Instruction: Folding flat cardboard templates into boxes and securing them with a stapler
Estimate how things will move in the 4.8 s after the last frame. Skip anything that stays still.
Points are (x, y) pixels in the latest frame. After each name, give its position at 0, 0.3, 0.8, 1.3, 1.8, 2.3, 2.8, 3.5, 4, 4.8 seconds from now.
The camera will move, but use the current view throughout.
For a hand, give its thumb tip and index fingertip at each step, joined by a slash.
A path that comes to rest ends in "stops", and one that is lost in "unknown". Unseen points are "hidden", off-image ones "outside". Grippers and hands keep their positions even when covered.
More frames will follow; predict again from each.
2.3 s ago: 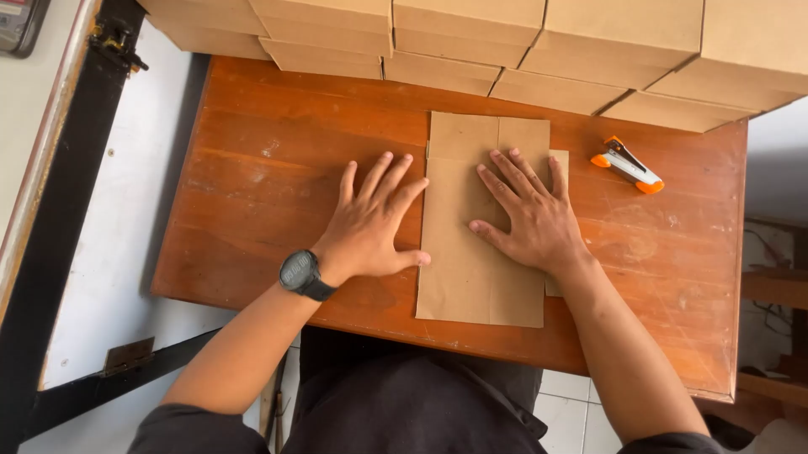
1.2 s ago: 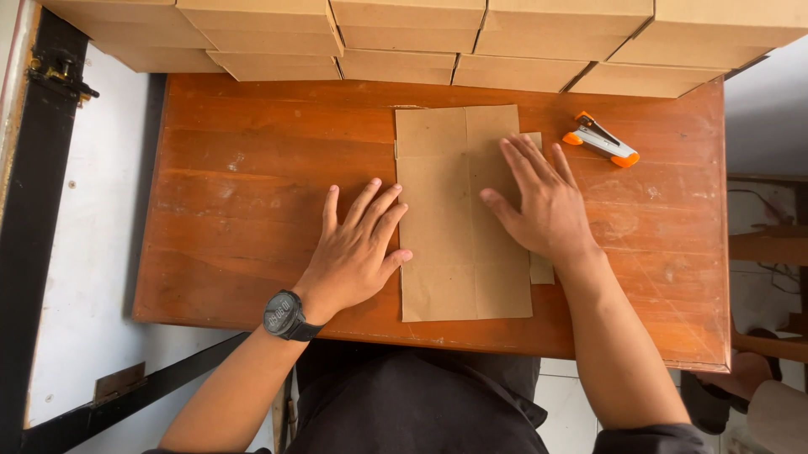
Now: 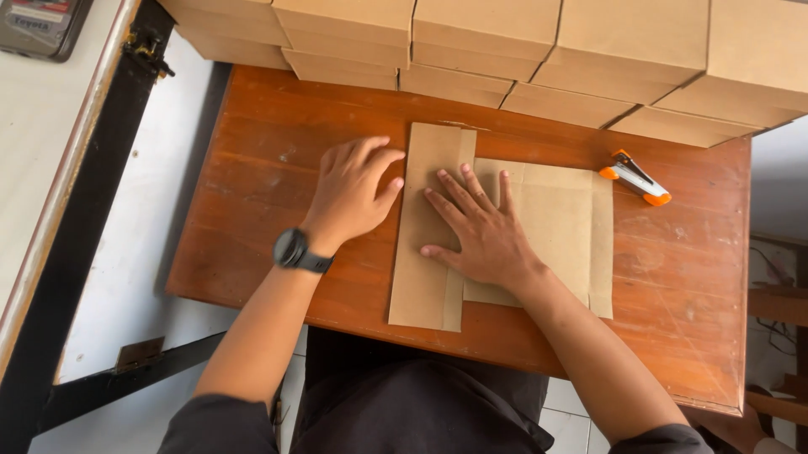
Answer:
brown cardboard box template: (499, 230) (495, 226) (494, 220) (498, 223) (496, 224) (494, 224) (490, 221) (491, 225) (461, 230) (455, 227)
orange and white stapler: (635, 178) (635, 178) (635, 178) (635, 178) (635, 178) (635, 178) (635, 178) (635, 178) (621, 168) (547, 333)
left hand: (399, 181)/(401, 156) (410, 162)/(402, 133) (400, 259)/(394, 194) (400, 177)/(393, 160) (409, 228)/(399, 179) (412, 192)/(395, 159) (415, 163)/(391, 141) (451, 168)/(419, 135) (346, 203)/(340, 152) (394, 304)/(390, 284)
right hand: (420, 254)/(426, 190) (418, 248)/(427, 186) (419, 247)/(426, 183) (421, 250)/(427, 185) (421, 249)/(426, 184) (420, 253)/(423, 191) (393, 258)/(402, 198) (538, 190)/(554, 157) (607, 175)/(629, 140) (524, 404)/(508, 314)

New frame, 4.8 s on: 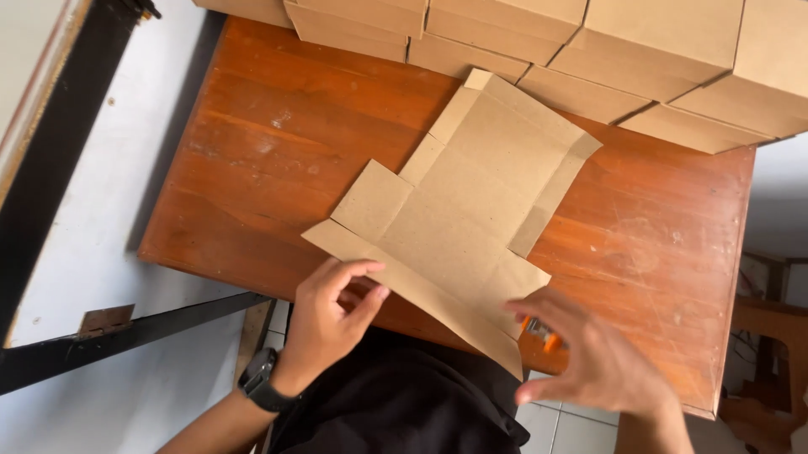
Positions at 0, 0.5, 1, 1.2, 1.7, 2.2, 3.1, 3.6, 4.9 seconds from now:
brown cardboard box template: (457, 214) (463, 206) (441, 204) (437, 211) (434, 213) (436, 215) (437, 217) (441, 219) (541, 199)
orange and white stapler: (540, 330) (538, 343) (499, 297) (486, 294) (484, 291) (482, 290) (474, 291) (482, 304) (524, 305)
left hand: (386, 290)/(383, 268) (348, 244)/(315, 199) (321, 262)/(308, 239) (333, 254)/(325, 241) (302, 296)/(297, 264) (302, 263)/(319, 271) (326, 247)/(325, 235) (344, 268)/(323, 237) (462, 138)/(465, 104)
right hand: (513, 401)/(501, 308) (505, 325)/(506, 324) (471, 302)/(469, 278) (468, 305)/(460, 274) (466, 300)/(458, 269) (469, 303)/(456, 268) (472, 309)/(450, 273) (462, 312)/(457, 283) (509, 306)/(519, 291)

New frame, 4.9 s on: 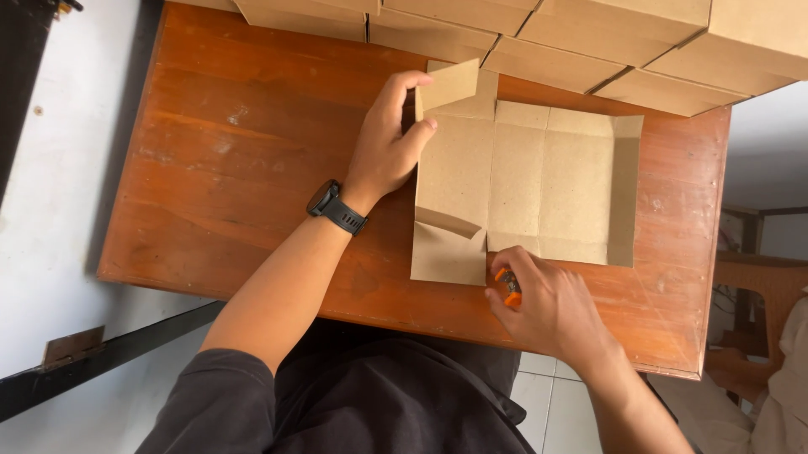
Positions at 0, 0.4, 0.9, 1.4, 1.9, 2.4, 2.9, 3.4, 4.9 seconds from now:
brown cardboard box template: (518, 179) (522, 175) (524, 167) (527, 166) (521, 163) (514, 166) (511, 165) (514, 168) (374, 201)
orange and white stapler: (509, 288) (510, 290) (501, 233) (505, 230) (504, 227) (589, 203) (497, 223) (472, 235) (472, 162)
left hand: (430, 121)/(430, 83) (446, 135)/(447, 83) (422, 212)/(426, 183) (421, 217)/(426, 218) (425, 222)/(432, 225) (423, 223)/(429, 227) (428, 222)/(427, 233) (444, 234)/(442, 248) (494, 343)/(513, 300)
right hand: (493, 290)/(502, 274) (492, 265)/(494, 268) (480, 225)/(477, 220) (481, 235)/(481, 206) (487, 259)/(493, 204) (613, 201)/(608, 182) (481, 232)/(488, 217) (506, 205)/(470, 223) (452, 180)/(455, 157)

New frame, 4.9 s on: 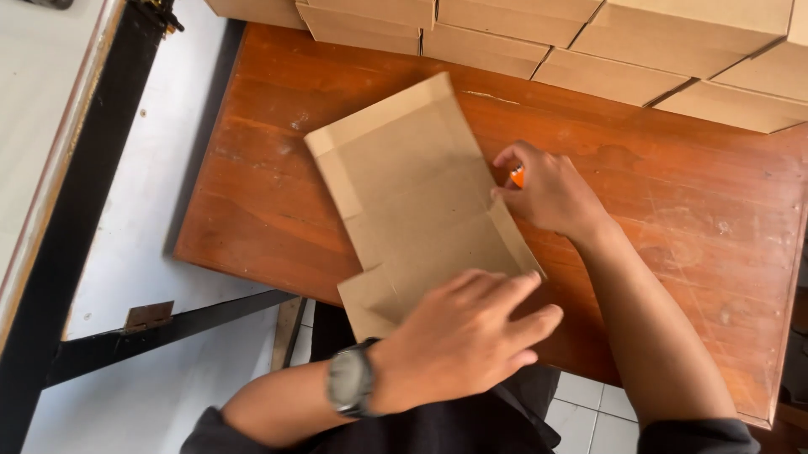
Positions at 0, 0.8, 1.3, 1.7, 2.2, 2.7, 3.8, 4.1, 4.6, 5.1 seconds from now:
brown cardboard box template: (417, 208) (419, 161) (428, 160) (430, 130) (431, 126) (433, 146) (486, 200) (491, 206) (470, 215) (472, 212)
orange and white stapler: (516, 177) (505, 233) (530, 211) (547, 187) (648, 165) (578, 184) (614, 149) (590, 163) (578, 166) (552, 179)
left hand: (526, 356)/(548, 313) (473, 239)/(463, 233) (433, 240)/(432, 235) (474, 199)/(477, 172) (505, 174)/(507, 178) (528, 187)/(519, 193) (540, 292)/(537, 291) (529, 206)/(527, 184) (468, 167)/(486, 168) (531, 155)/(544, 161)
right hand: (495, 193)/(499, 171) (486, 246)/(494, 219) (517, 211)/(542, 213) (534, 191)/(557, 195) (638, 158)/(636, 152) (579, 151)/(569, 183) (556, 169)/(584, 137) (567, 172)/(576, 168) (564, 175)/(569, 161) (543, 188)/(554, 181)

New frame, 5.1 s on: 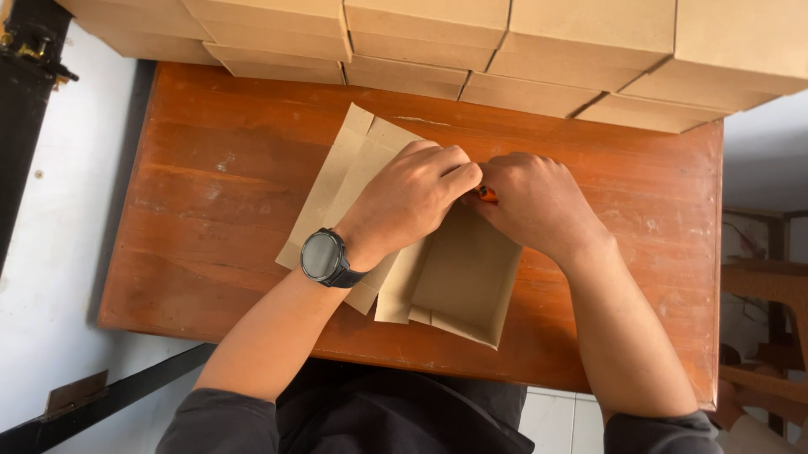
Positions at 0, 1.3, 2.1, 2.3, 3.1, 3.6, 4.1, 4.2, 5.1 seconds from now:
brown cardboard box template: (410, 237) (388, 199) (390, 197) (391, 197) (394, 204) (405, 221) (409, 214) (421, 213) (419, 181)
orange and white stapler: (486, 194) (485, 189) (482, 193) (481, 195) (486, 189) (480, 195) (537, 161) (600, 166) (495, 242)
left hand: (459, 176)/(473, 181) (322, 223)/(323, 201) (349, 234)/(330, 207) (350, 224)/(324, 218) (356, 251)/(307, 222) (365, 286)/(373, 250) (409, 301)/(390, 255) (419, 295)/(402, 266) (438, 252)/(409, 256)
right hand: (479, 204)/(488, 196) (477, 196)/(478, 181) (473, 206)/(448, 177) (468, 209)/(444, 180) (464, 208)/(456, 167) (438, 220)/(487, 211) (487, 180)/(511, 145) (547, 159)/(558, 168) (534, 213)/(516, 224)

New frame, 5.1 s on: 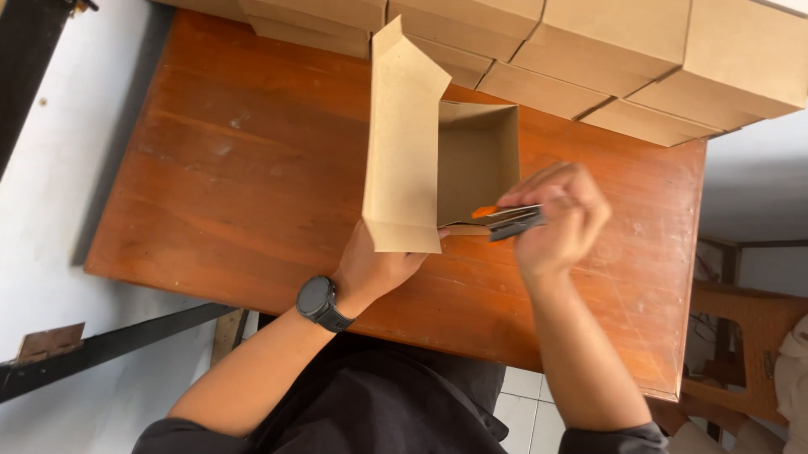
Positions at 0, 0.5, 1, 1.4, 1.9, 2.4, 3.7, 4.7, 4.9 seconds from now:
brown cardboard box template: (439, 158) (447, 163) (466, 163) (474, 168) (481, 172) (460, 152) (447, 138) (441, 124) (439, 125)
orange and white stapler: (510, 219) (494, 223) (497, 225) (505, 223) (511, 231) (615, 140) (542, 175) (524, 179) (527, 180)
left hand: (450, 228)/(420, 230) (459, 230)/(437, 238) (454, 228)/(437, 250) (455, 228)/(444, 247) (454, 242)/(440, 258) (441, 232)/(443, 235) (353, 145)/(343, 121) (445, 216)/(450, 202) (441, 220)/(448, 204)
right hand: (551, 193)/(531, 205) (497, 191)/(489, 218) (495, 195)/(488, 221) (496, 198)/(491, 225) (505, 196)/(497, 232) (589, 115)/(605, 147) (506, 163)/(509, 155) (488, 181)/(489, 170) (489, 182)/(492, 180)

